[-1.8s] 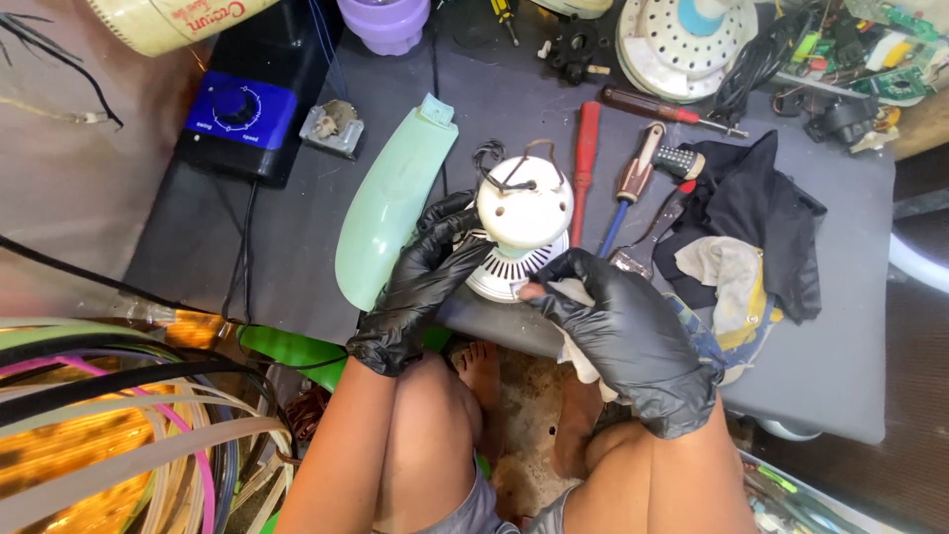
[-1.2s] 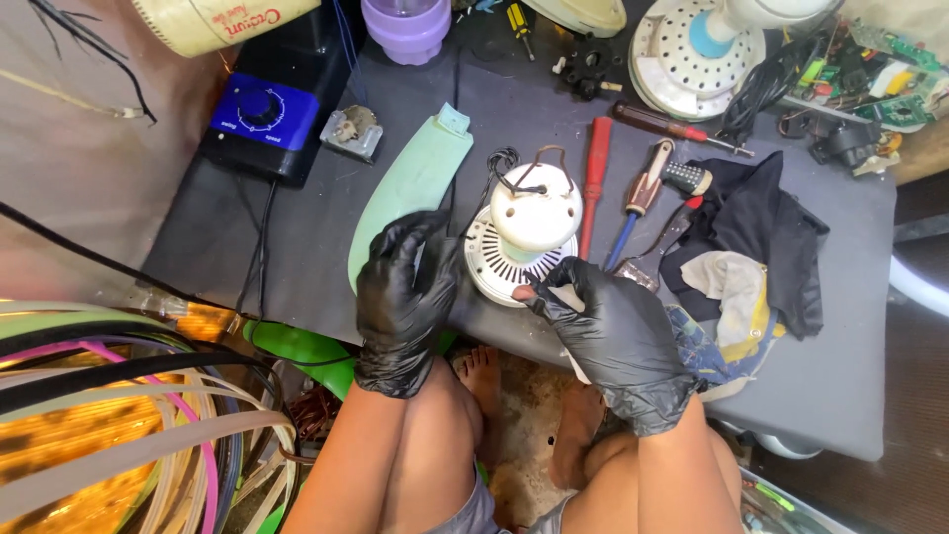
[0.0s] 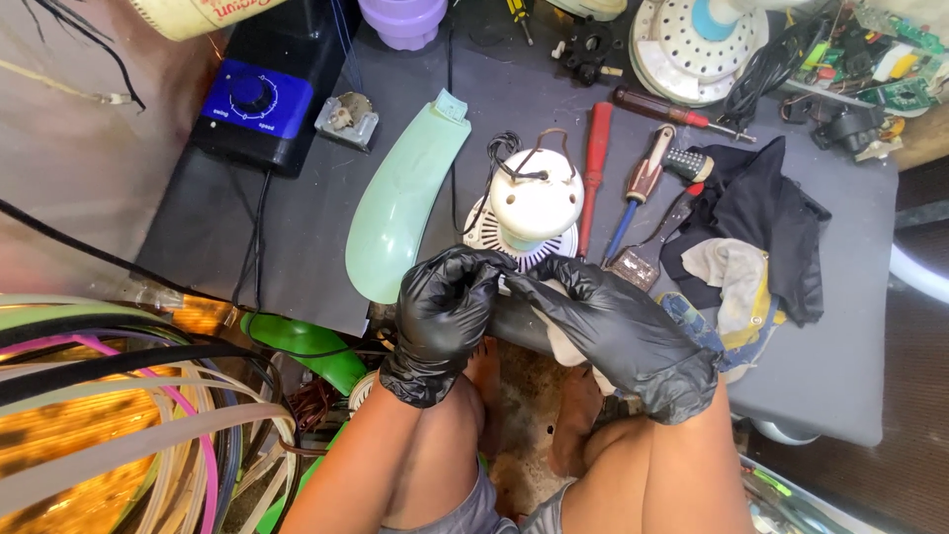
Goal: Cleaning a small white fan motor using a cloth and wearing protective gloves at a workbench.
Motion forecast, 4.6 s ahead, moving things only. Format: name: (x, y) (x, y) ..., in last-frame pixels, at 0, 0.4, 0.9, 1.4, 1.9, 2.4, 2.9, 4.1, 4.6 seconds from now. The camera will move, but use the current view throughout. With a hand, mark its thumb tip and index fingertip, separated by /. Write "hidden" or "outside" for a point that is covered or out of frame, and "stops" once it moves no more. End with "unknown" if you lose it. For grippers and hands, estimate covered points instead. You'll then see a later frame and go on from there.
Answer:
small white fan motor: (529, 211) (529, 211) (529, 211) (529, 211) (529, 211) (543, 217) (544, 233) (543, 244) (539, 237)
beige wiping cloth: (562, 338) (559, 340) (571, 273) (558, 300) (609, 262) (600, 245) (578, 263) (568, 316) (560, 306)
left hand: (496, 247)/(501, 262) (517, 285)/(525, 266) (511, 258)/(516, 265) (521, 271)/(508, 287) (492, 242)/(467, 216) (572, 149)/(561, 128) (550, 176)/(557, 164) (554, 189)/(550, 185) (551, 191)/(542, 181)
right hand: (556, 324)/(544, 278) (526, 273)/(539, 306) (537, 278)/(546, 258) (562, 274)/(544, 254) (634, 238)/(626, 201) (599, 207)/(620, 196) (594, 218)/(603, 213) (580, 240)/(572, 236) (568, 243)/(560, 225)

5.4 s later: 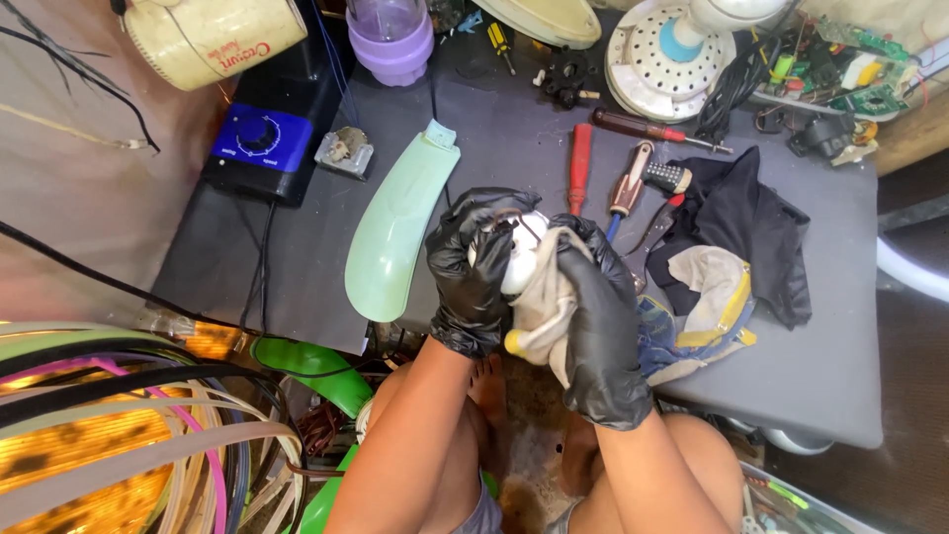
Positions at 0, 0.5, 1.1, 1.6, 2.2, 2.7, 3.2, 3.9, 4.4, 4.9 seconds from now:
small white fan motor: (519, 252) (515, 259) (514, 255) (517, 255) (512, 258) (529, 267) (527, 269) (529, 252) (539, 252) (531, 244)
beige wiping cloth: (544, 304) (552, 294) (537, 301) (547, 312) (528, 313) (553, 330) (566, 332) (548, 325) (542, 334) (514, 330)
left hand: (535, 213)/(526, 206) (515, 206)/(507, 196) (479, 224)/(490, 214) (496, 225)/(502, 209) (528, 243)/(508, 210) (556, 242)/(532, 207) (554, 232)/(546, 221) (532, 235)/(538, 226) (542, 213)/(541, 205) (510, 202)/(512, 207)
right hand: (559, 238)/(552, 226) (561, 272)/(569, 239) (543, 299)/(539, 254) (529, 323)/(544, 275) (523, 325)/(541, 274) (570, 286)/(575, 303) (560, 283)/(556, 283) (533, 299)/(529, 306) (525, 318)/(524, 342) (504, 308)/(498, 333)

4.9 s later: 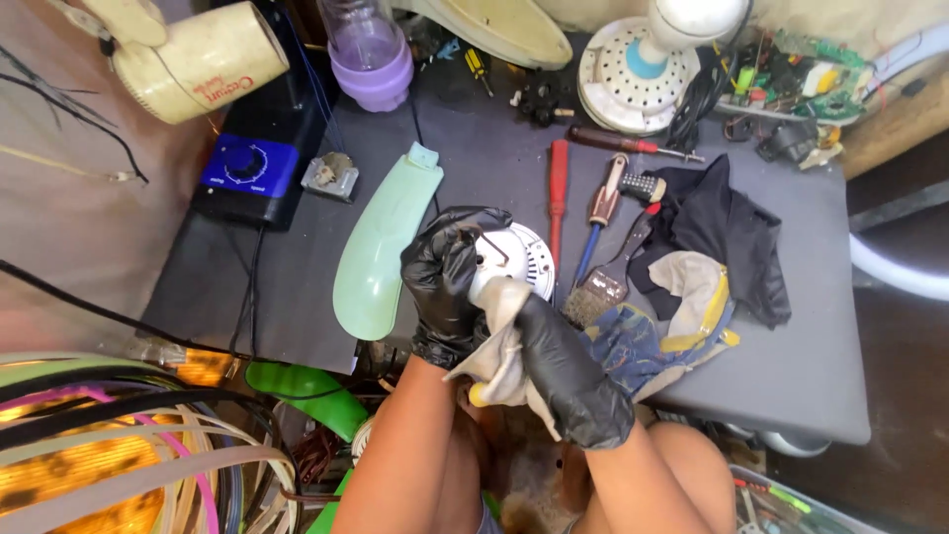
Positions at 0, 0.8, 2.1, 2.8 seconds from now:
small white fan motor: (510, 264) (519, 273) (523, 276) (536, 270)
beige wiping cloth: (497, 349) (519, 354) (541, 331) (525, 315)
left hand: (485, 224)/(489, 228) (493, 248)/(497, 233) (503, 243)/(505, 223) (529, 245)/(533, 228)
right hand: (486, 327)/(482, 353) (506, 304)/(493, 343) (561, 304)/(548, 315) (528, 292)/(536, 313)

